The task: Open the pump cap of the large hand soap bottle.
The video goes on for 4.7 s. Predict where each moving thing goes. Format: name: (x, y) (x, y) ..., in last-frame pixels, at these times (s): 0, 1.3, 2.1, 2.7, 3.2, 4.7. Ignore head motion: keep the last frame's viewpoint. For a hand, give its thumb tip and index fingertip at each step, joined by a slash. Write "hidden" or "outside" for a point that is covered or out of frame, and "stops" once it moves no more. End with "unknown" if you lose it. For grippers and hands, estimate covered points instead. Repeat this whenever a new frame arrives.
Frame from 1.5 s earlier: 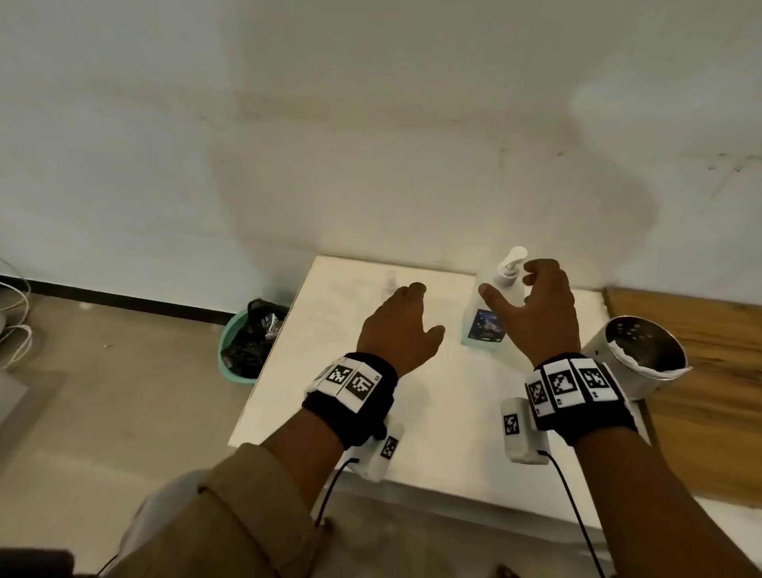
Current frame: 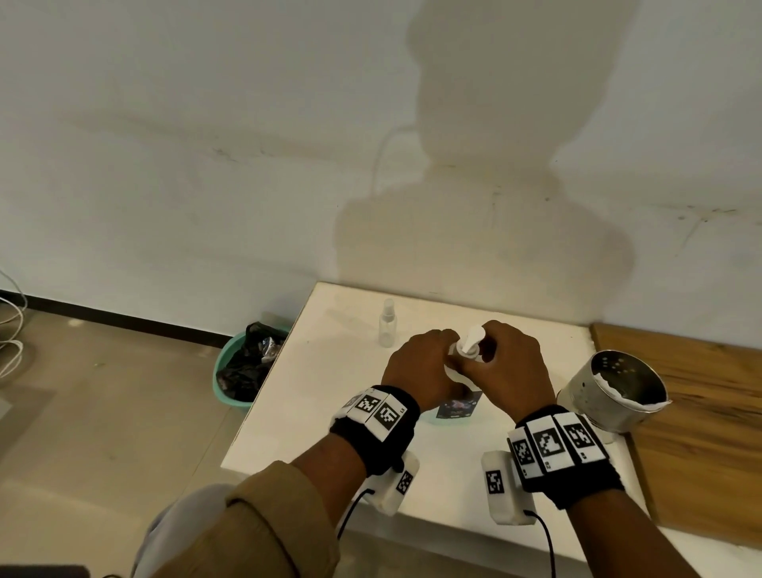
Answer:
white pump cap: (470, 343) (471, 345) (475, 345) (471, 342) (471, 342) (491, 311)
left hand: (473, 391)/(459, 360) (468, 395)/(456, 360) (469, 398)/(462, 349) (467, 399)/(464, 348) (467, 397)/(460, 358) (468, 399)/(460, 344)
right hand: (448, 353)/(476, 354) (448, 362)/(469, 344) (451, 369)/(477, 343) (467, 368)/(467, 336) (452, 359)/(471, 342) (479, 331)/(480, 299)

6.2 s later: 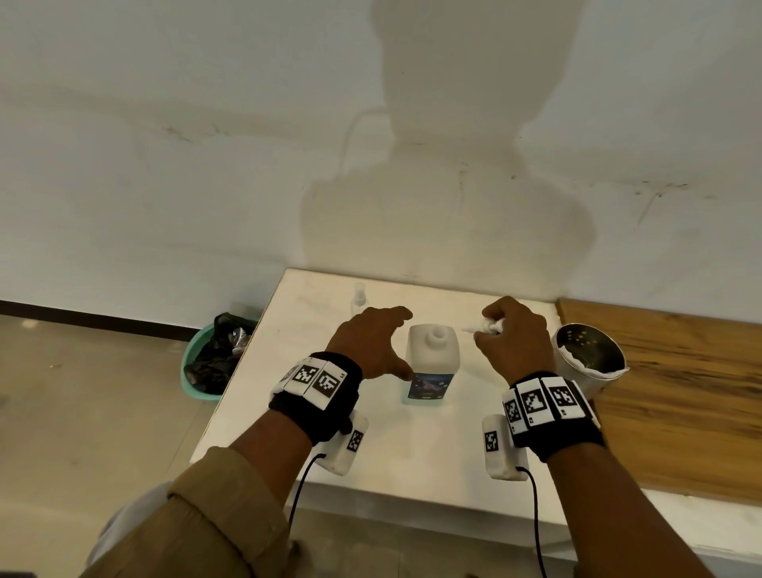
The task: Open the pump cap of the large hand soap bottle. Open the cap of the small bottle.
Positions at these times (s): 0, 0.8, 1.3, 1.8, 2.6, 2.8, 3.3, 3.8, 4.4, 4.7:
white pump cap: (489, 327) (460, 390) (463, 394) stops
small clear bottle: (358, 309) (358, 309) (358, 309) (358, 309) (360, 308) (365, 318) (368, 335) (365, 341) (365, 351) (365, 356)
small white spray cap with tube: (360, 293) (360, 293) (360, 293) (360, 293) (367, 294) (373, 301) (378, 317) (382, 329) (376, 334) (374, 344)
left hand: (417, 377)/(411, 315) (366, 320)/(359, 303) (363, 323)/(356, 308) (366, 316)/(349, 298) (368, 319)/(357, 306) (370, 327)/(357, 313) (379, 347)/(363, 329) (383, 361)/(372, 339) (375, 369)/(367, 346) (375, 379)/(367, 354)
right hand: (481, 331)/(485, 315) (462, 386)/(469, 366) (456, 374)/(471, 353) (487, 323)/(479, 311) (480, 304)/(473, 295) (447, 292)/(441, 284) (364, 326)/(379, 318) (378, 326)/(384, 335) (359, 342)/(376, 328) (366, 346)/(373, 345)

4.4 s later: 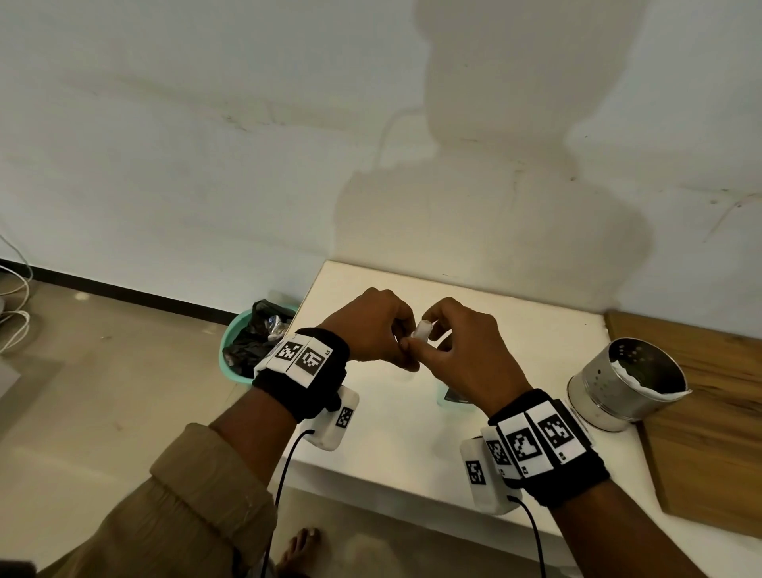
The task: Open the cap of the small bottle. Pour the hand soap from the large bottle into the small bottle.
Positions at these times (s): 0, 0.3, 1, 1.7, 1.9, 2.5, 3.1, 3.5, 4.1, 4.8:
small clear bottle: (409, 348) (408, 353) (416, 357) (414, 362) (415, 363) (415, 367) (408, 377) (402, 378) stops
small white spray cap with tube: (423, 331) (420, 341) (431, 350) (427, 354) (423, 349) (432, 347) (493, 358) (486, 398) (491, 433) (501, 449)
left hand: (416, 366)/(409, 343) (415, 377)/(408, 351) (422, 375)/(415, 351) (422, 383)/(415, 358) (420, 380)/(410, 356) (414, 391)/(411, 365) (406, 393)/(404, 366) (403, 391)/(402, 363) (407, 389)/(406, 351) (426, 316)/(424, 309)
right hand: (404, 338)/(421, 325) (410, 343)/(416, 342) (426, 347)/(422, 339) (425, 357)/(414, 349) (414, 348)/(423, 334) (425, 347)/(422, 347) (487, 369)/(479, 354) (481, 409)/(481, 393) (504, 442)/(491, 416) (517, 418)/(503, 396)

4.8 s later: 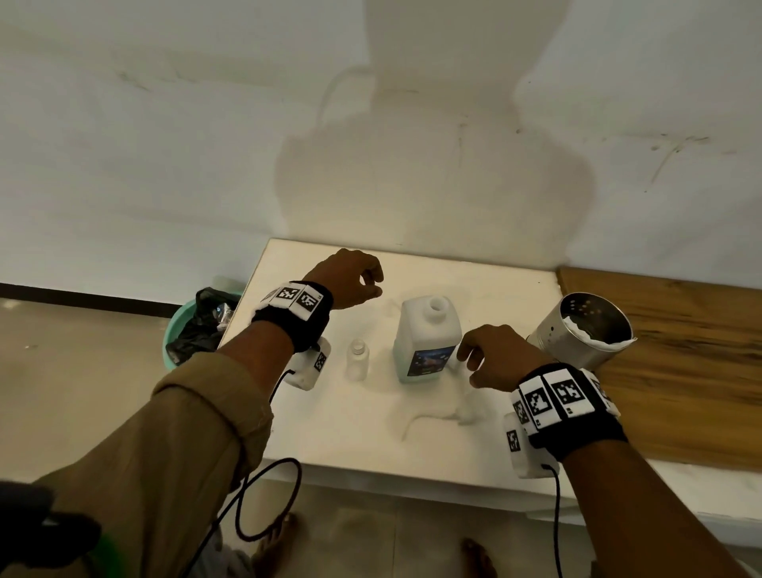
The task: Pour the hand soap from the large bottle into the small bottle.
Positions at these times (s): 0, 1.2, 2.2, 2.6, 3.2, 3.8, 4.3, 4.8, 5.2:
tiny clear funnel: hidden hidden (362, 293) (358, 310) (355, 329) (352, 332) stops
left hand: (378, 290)/(376, 283) (375, 278)/(377, 277) (342, 301)/(338, 294) (347, 320)/(342, 311) (333, 339)/(337, 327) (336, 356)/(342, 336) (357, 359)/(353, 335) stops
right hand: (475, 384)/(461, 364) (474, 349)/(470, 333) (378, 292)/(386, 297) (371, 296)/(373, 300) (365, 322)/(368, 325) (364, 330)/(362, 331) (368, 340)/(357, 337) (368, 348)/(356, 343) (353, 340)/(351, 323)

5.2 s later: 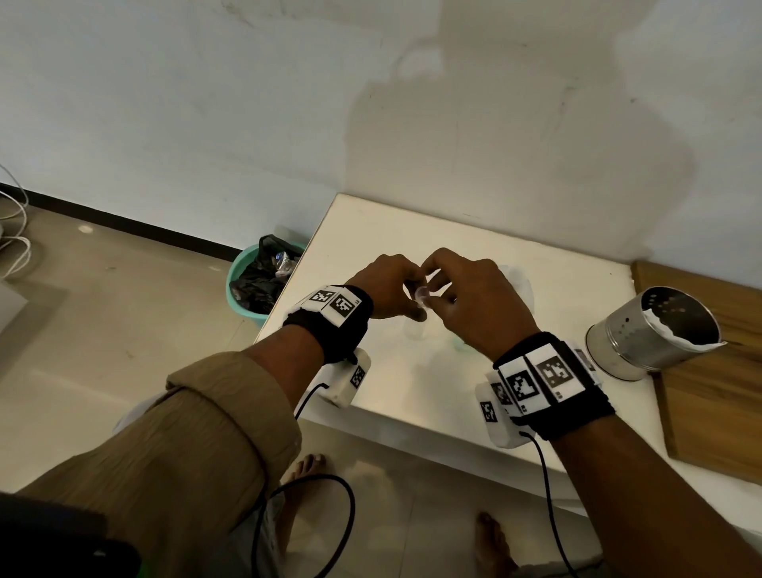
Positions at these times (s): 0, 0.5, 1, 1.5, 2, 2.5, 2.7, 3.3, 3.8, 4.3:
large translucent soap bottle with blue label: (514, 292) (514, 292) (503, 310) (494, 304) (515, 262) (522, 251) (521, 252) (524, 260) (532, 260) (536, 260)
small clear bottle: (416, 322) (427, 317) (432, 316) (433, 315) (431, 310) (434, 310) stops
tiny clear funnel: (421, 294) (433, 293) (438, 292) (443, 289) (443, 283) (450, 281) (451, 280) stops
left hand: (424, 316)/(422, 300) (430, 311)/(430, 293) (437, 311)/(436, 292) (443, 308)/(439, 290) (444, 302)/(437, 286) (454, 301)/(442, 284) (455, 300)/(442, 283) stops
right hand: (425, 297)/(424, 280) (552, 248)/(558, 213) (501, 337)/(505, 265) (483, 322)/(509, 278) (491, 279)/(526, 230) (495, 281)/(528, 220) (496, 281)/(523, 227) (507, 286)/(514, 232) (509, 287)/(511, 234) (508, 288)/(506, 237)

